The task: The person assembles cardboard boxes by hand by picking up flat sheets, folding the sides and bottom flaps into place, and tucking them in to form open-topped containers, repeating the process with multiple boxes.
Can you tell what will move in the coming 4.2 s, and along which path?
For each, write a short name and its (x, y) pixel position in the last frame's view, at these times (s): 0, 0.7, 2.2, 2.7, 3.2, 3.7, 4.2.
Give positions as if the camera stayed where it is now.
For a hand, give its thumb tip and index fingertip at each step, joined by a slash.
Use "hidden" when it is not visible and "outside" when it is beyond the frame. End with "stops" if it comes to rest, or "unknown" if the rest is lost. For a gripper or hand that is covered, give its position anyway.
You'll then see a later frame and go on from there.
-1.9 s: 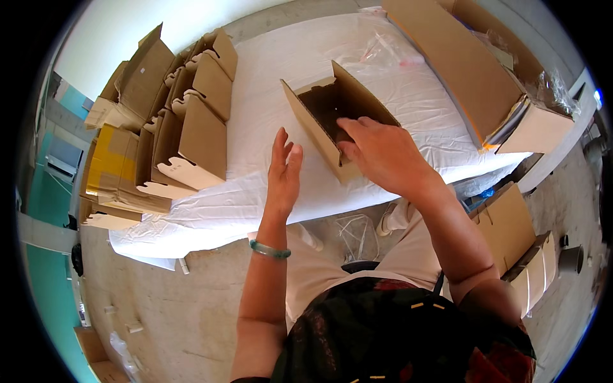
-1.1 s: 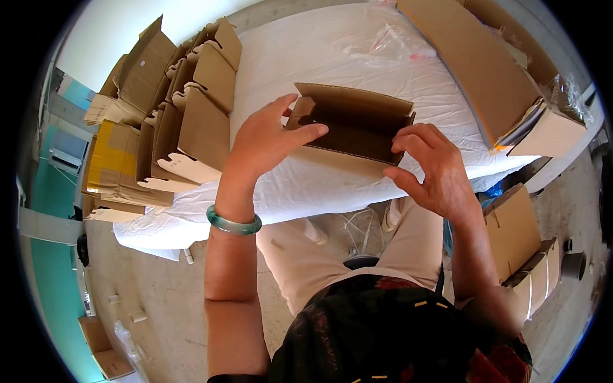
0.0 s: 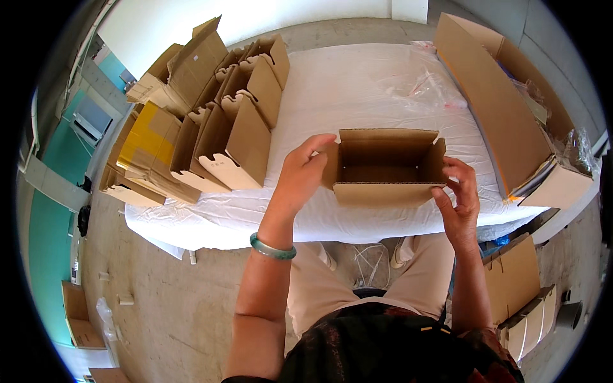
open-topped brown cardboard box: (387, 166) (378, 159) (380, 153) (380, 154) (377, 151) (388, 153) (359, 127)
left hand: (322, 157)/(333, 142) (322, 167)/(322, 142) (367, 213)/(342, 158) (367, 210)/(333, 163) (369, 210)/(331, 163) (375, 208)/(342, 162) (348, 165)/(292, 132)
right hand: (433, 191)/(443, 173) (434, 183)/(445, 158) (433, 162)/(424, 149) (431, 165)/(429, 147) (434, 125)/(411, 126) (425, 134)/(413, 131) (414, 131)/(407, 131)

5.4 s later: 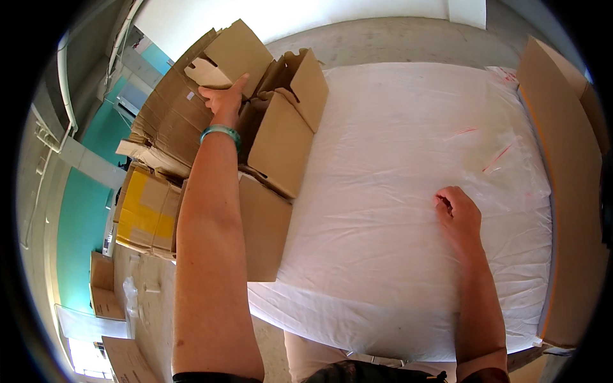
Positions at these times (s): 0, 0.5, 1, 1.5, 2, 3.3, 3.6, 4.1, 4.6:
open-topped brown cardboard box: (230, 59) (237, 56) (245, 61) stops
left hand: (247, 75)/(197, 89) (251, 71)/(198, 85) (211, 73)/(174, 83) (344, 334)/(337, 318) (378, 316)/(372, 286) (386, 298)/(383, 268) (387, 297)/(385, 269) (385, 295)/(386, 271) (385, 294)/(389, 273)
right hand: (439, 200)/(439, 201) (437, 202)/(437, 202) (438, 198)/(435, 202) (440, 205)/(439, 200) (515, 359)/(516, 354) outside/(501, 374) outside/(502, 374) outside unknown

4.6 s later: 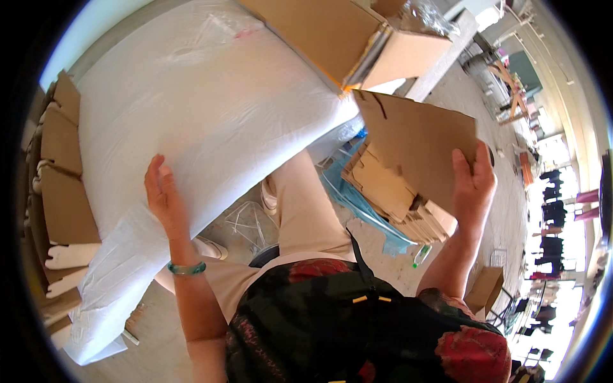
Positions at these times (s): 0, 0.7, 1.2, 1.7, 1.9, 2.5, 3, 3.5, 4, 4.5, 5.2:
foldable brown cardboard box blank: (420, 148) (188, 162) (157, 158) (140, 161) (135, 174) (137, 185) (140, 186) (143, 155) (127, 134) (132, 140) (95, 163)
left hand: (163, 169)/(158, 156) (152, 212)/(156, 194) (153, 220)/(149, 202) (151, 226)/(144, 205) (113, 240)/(115, 207) (124, 155)/(131, 160) (126, 156)/(123, 147) (127, 136)/(111, 138) (75, 145)/(76, 152) (85, 168)/(77, 139) (114, 193)/(88, 167)
right hand: (458, 151)/(463, 139) (290, 114)/(292, 83) (243, 122)/(229, 100) (164, 132)/(130, 108) (167, 140)/(129, 119) (179, 147)/(136, 127) (192, 161)/(160, 138) (201, 168)/(184, 160) (233, 105)/(214, 107) (222, 98)/(162, 75) (197, 132)/(127, 111)

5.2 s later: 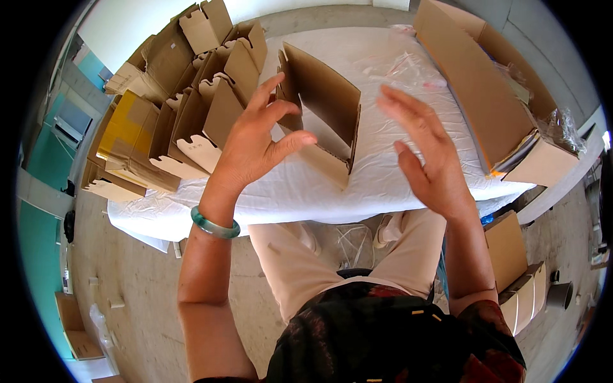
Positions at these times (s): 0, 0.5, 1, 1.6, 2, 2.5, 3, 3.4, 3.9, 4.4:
foldable brown cardboard box blank: (319, 113) (327, 123) (329, 123) (333, 122) (361, 141) (375, 141) (370, 146) (366, 148) stops
left hand: (315, 142)/(293, 109) (297, 136)/(286, 82) (291, 132)/(288, 84) (303, 133)/(288, 119) (334, 158)/(317, 138) (343, 183)/(322, 161) (322, 170)/(299, 159) (326, 169)/(297, 163) (332, 161)/(306, 158) (335, 154)/(321, 139)
right hand: (404, 147)/(379, 103) (392, 137)/(380, 112) (409, 130)/(389, 98) (399, 128)/(395, 108) (408, 156)/(395, 140) (422, 143)/(407, 119) (431, 133)/(417, 120) (430, 154)/(413, 130) (421, 148)/(416, 136) (418, 140)/(409, 133)

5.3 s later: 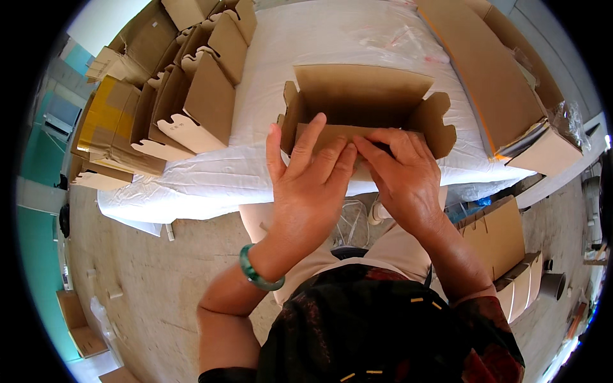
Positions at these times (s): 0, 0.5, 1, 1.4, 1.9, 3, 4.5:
foldable brown cardboard box blank: (364, 121) (365, 120) (364, 124) (362, 123) (355, 129) (361, 135) (360, 140)
left hand: (343, 168)/(348, 154) (346, 160)/(348, 158) (322, 162)/(326, 160) (325, 159)/(325, 153) (325, 162)/(326, 158) (332, 166)/(331, 157) (301, 132)/(296, 103)
right hand: (371, 161)/(363, 141) (369, 166)/(365, 152) (402, 172)/(397, 159) (414, 164)/(418, 158) (394, 95)/(387, 81) (366, 117)/(370, 98) (347, 106)/(327, 90)

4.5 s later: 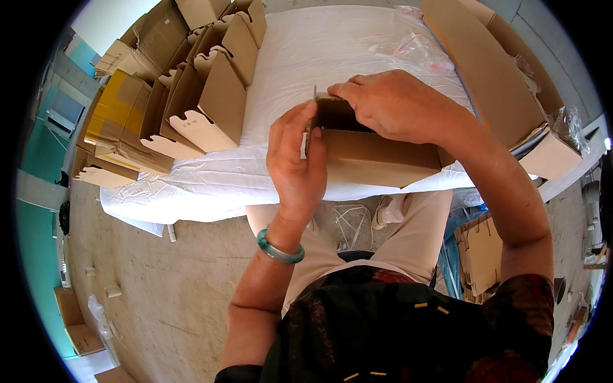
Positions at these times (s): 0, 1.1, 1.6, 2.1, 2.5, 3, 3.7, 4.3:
left hand: (317, 132)/(314, 103) (335, 134)/(325, 111) (335, 128)/(324, 109) (331, 133)/(324, 117) (330, 124)/(325, 112) (335, 135)/(325, 113) (337, 139)/(325, 112) (324, 119)/(319, 108)
right hand: (362, 108)/(342, 93) (381, 126)/(372, 111) (353, 146)/(357, 120) (354, 153)/(354, 120) (374, 152)/(383, 132) (375, 147)/(370, 109) (353, 129)/(352, 113) (358, 141)/(362, 130)

